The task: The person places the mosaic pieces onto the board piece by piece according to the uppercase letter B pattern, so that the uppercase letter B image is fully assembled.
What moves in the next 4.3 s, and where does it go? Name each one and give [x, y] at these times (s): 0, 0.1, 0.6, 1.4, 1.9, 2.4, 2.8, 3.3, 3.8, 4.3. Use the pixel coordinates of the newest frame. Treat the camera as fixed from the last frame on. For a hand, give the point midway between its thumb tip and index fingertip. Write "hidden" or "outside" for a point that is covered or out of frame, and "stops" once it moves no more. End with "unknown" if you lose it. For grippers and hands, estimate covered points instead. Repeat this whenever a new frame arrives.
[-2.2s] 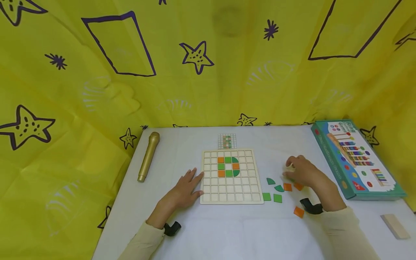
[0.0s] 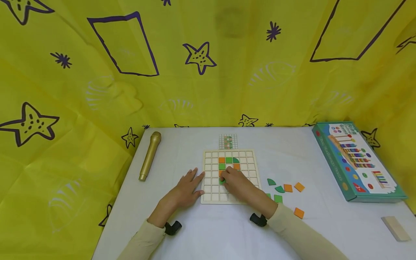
orange square tile: [288, 188] [288, 188] [288, 188] [287, 185] [283, 179] [271, 171] [248, 174] [231, 180] stops
right hand: [226, 184] [225, 184] [247, 181] [291, 187] [286, 181] [274, 173] [252, 175] [234, 184] [234, 185] [266, 181]

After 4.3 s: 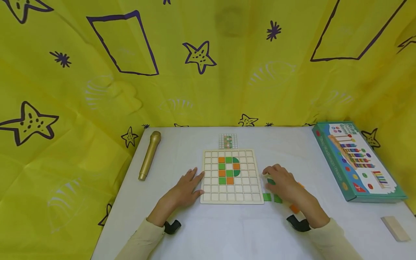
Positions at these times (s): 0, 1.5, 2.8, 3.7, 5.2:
dark green quarter-circle tile: [271, 181] [267, 176] [238, 180] stops
orange square tile: [302, 186] [302, 186] [302, 186] [299, 187] [238, 182]
right hand: [265, 181] [268, 176] [240, 183] [298, 184] [243, 184]

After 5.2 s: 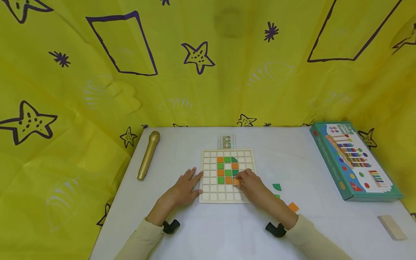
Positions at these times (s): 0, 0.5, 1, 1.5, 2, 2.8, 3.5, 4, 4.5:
orange square tile: [237, 182] [221, 188] stops
light green square tile: [265, 196] [265, 196] [265, 196] [265, 196] [265, 196] [261, 185] [238, 187] stops
right hand: [241, 184] [226, 191] [234, 190] [267, 197] [268, 199] [264, 188] [242, 191] [242, 192] [269, 196]

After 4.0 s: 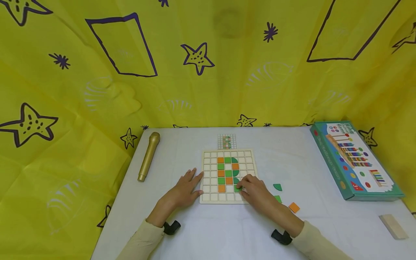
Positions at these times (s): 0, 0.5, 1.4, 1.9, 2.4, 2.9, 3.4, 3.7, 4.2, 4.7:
light green square tile: [278, 198] [278, 198] [274, 198] [271, 189] [249, 184] [223, 196] stops
right hand: [242, 192] [270, 197] [277, 201] [274, 192] [251, 187] [227, 199] [228, 201] [254, 195] [295, 204] [295, 204]

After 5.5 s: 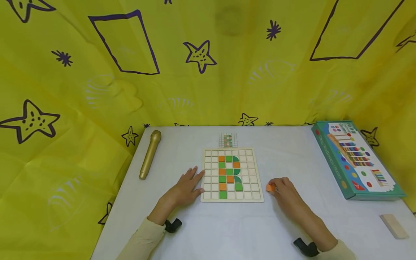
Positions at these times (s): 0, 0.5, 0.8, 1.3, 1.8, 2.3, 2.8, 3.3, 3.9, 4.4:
orange square tile: [270, 188] [236, 193] [231, 195] stops
dark green quarter-circle tile: [279, 182] [279, 182] [279, 182] [279, 182] [279, 182] [278, 183] [276, 183] [276, 184] [263, 189] [241, 195]
right hand: [272, 190] [240, 195] [235, 199] [235, 199] [250, 190] [281, 186] [277, 186] [276, 187] [264, 192] [244, 198]

